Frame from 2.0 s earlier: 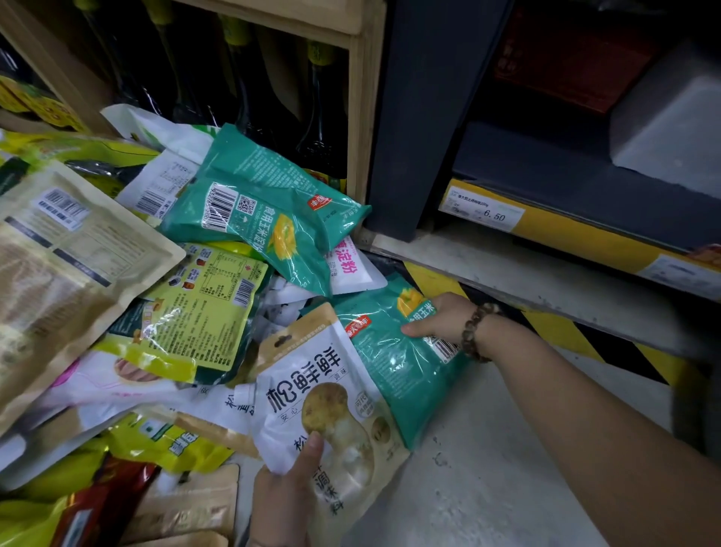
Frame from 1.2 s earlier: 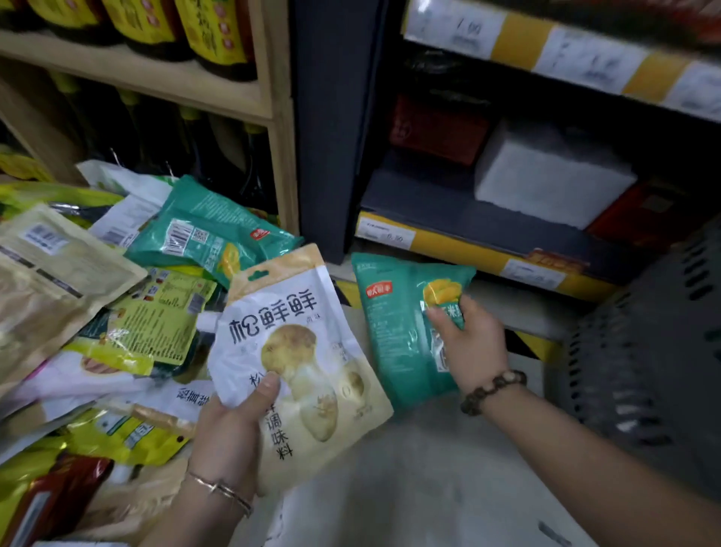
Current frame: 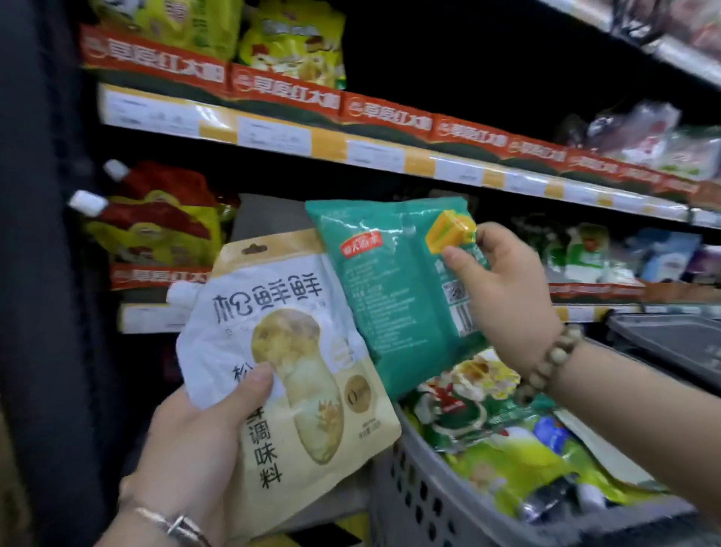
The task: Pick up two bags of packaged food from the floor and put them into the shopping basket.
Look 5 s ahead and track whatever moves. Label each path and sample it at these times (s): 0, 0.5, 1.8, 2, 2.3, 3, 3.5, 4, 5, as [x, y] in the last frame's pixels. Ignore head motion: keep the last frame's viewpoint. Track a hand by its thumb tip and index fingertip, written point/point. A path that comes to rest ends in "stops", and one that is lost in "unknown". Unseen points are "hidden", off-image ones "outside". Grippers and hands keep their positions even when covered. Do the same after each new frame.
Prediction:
white and gold spouted seasoning pouch: [287, 378] [584, 319] [569, 353] [568, 354] [577, 349] [513, 401] stops
teal corn starch bag: [403, 288] [584, 313] [576, 364] [575, 364] [577, 355] hidden hidden hidden hidden
left hand: [274, 374]/[277, 364] [486, 319]/[469, 305] [565, 367]/[531, 336] [568, 366]/[532, 334] [568, 356]/[540, 326] [263, 399]/[255, 336] outside outside outside
right hand: [442, 244]/[441, 253] [612, 272]/[617, 272] [560, 363]/[548, 335] [559, 362]/[548, 335] [559, 352]/[547, 324] [303, 384]/[296, 341] outside outside outside

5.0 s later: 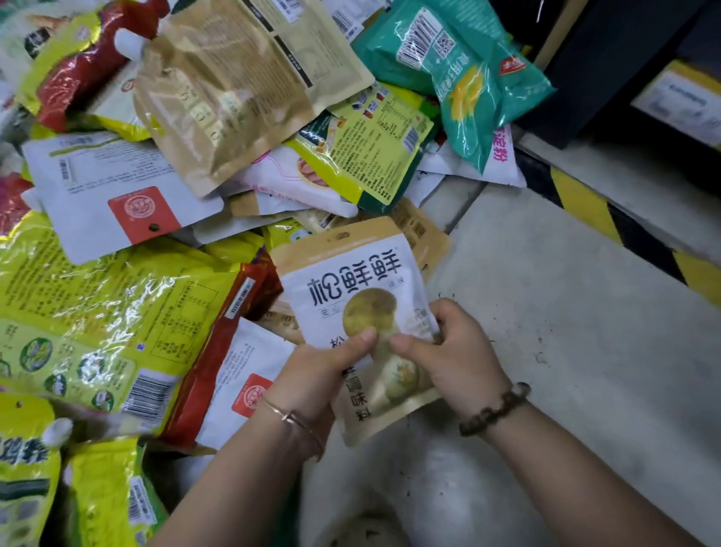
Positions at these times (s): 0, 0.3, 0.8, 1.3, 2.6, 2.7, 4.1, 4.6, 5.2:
flat white and gold seasoning pouch: [363, 325] [330, 310] [315, 300] [342, 312] hidden hidden hidden hidden hidden
flat gold-backed seasoning pouch: [419, 239] [419, 239] [392, 262] [472, 303] hidden hidden hidden hidden hidden
left hand: [373, 333]/[376, 317] [341, 317]/[339, 304] [332, 314]/[327, 297] [357, 321]/[352, 307] unknown
right hand: [390, 337]/[409, 328] [391, 252]/[412, 224] [368, 244]/[407, 230] [478, 307]/[494, 289] unknown

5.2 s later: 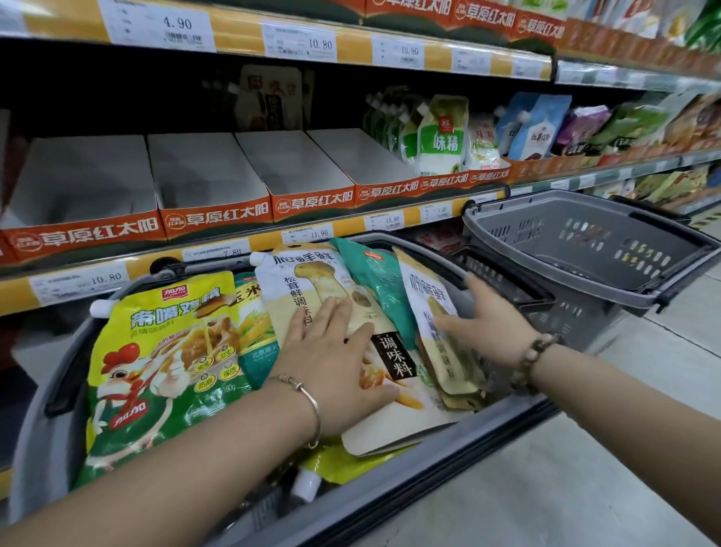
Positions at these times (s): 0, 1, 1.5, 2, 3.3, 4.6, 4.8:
flat white and gold seasoning pouch: [442, 327] [425, 312] hidden hidden hidden hidden hidden
flat gold-backed seasoning pouch: [460, 344] [437, 306] hidden hidden hidden hidden hidden
left hand: [400, 373]/[373, 301] [342, 324]/[328, 269] outside unknown
right hand: [424, 320]/[458, 271] [397, 349]/[405, 277] outside outside outside outside outside

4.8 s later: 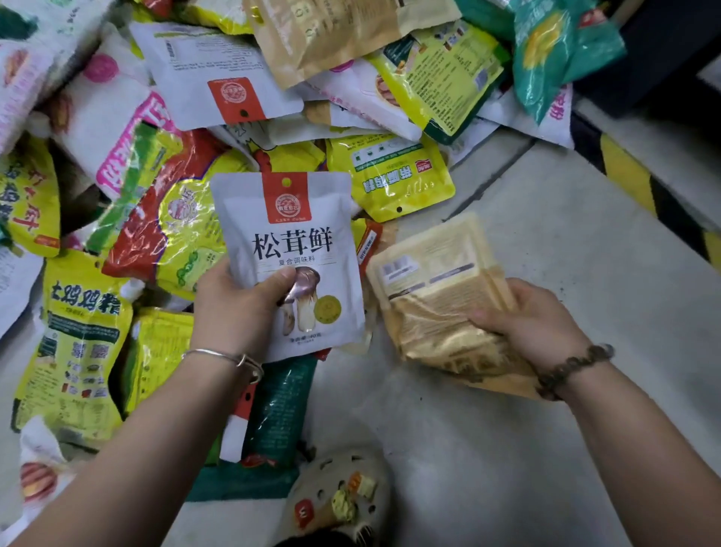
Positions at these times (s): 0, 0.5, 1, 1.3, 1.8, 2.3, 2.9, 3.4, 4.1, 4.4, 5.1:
white mushroom seasoning pouch with red label: [291, 262] [438, 233] outside hidden hidden hidden hidden hidden hidden hidden hidden
crinkled gold-backed seasoning pouch: [453, 307] [666, 291] hidden hidden hidden hidden hidden hidden hidden hidden hidden
large yellow bag with red ends: [208, 220] [208, 220] [208, 220] [208, 220] [208, 220] [208, 220] [208, 220] [208, 220] [208, 220] [208, 220] [250, 252]
left hand: [289, 269]/[284, 256] [450, 240]/[457, 212] outside unknown
right hand: [462, 314]/[467, 298] [685, 314]/outside unknown

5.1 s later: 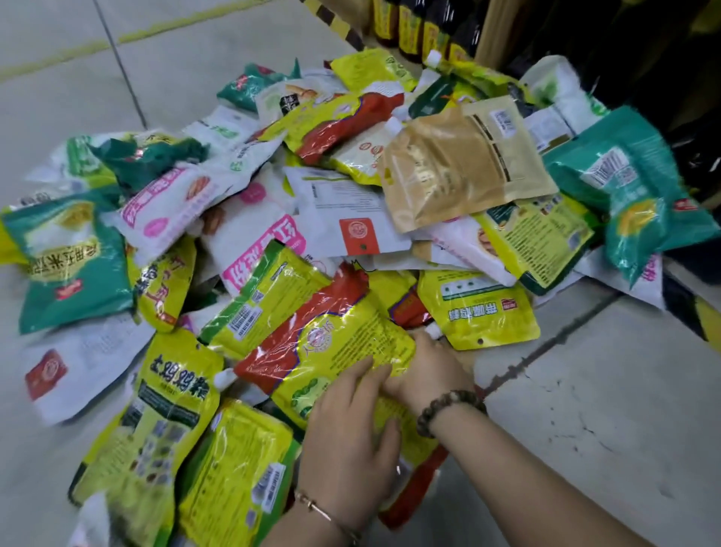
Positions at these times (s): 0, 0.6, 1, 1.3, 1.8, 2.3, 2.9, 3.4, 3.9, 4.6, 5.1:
large yellow bag with red ends: [344, 372] [484, 418] [356, 388] [230, 391] [242, 397] [373, 392] outside hidden hidden hidden hidden
small yellow bag with green edge: [268, 302] [268, 302] [268, 302] [327, 315] [331, 324] [555, 398] hidden hidden hidden hidden hidden
left hand: [393, 420]/[390, 366] [446, 430]/[428, 388] [353, 403]/[335, 372] [230, 405]/[217, 382] [234, 407]/[218, 401] [359, 417]/[348, 391] [701, 462]/[668, 395] outside unknown
right hand: [370, 371]/[400, 334] [503, 416]/[517, 421] [429, 336]/[418, 352] [361, 328]/[369, 289] [338, 338]/[365, 321] [559, 391]/[580, 370] outside unknown

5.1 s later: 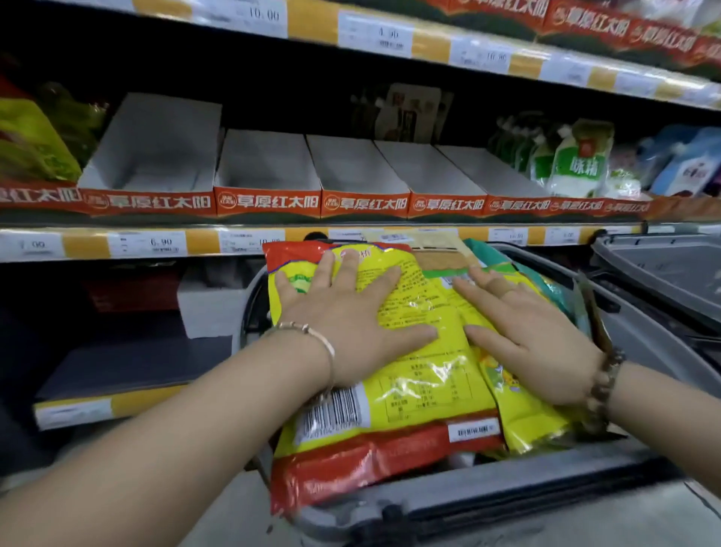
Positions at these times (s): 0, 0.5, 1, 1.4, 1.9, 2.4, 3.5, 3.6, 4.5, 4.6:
large yellow bag with red ends: [377, 361] [372, 367] [341, 345] [341, 345] hidden hidden hidden hidden hidden hidden
small yellow bag with green edge: [513, 355] [508, 366] [540, 406] hidden hidden hidden hidden hidden hidden hidden
left hand: [430, 329]/[398, 260] [428, 338]/[395, 267] [300, 318]/[284, 244] outside unknown
right hand: [466, 327]/[449, 269] [459, 334]/[450, 279] [392, 284]/[379, 232] outside outside outside outside outside outside outside

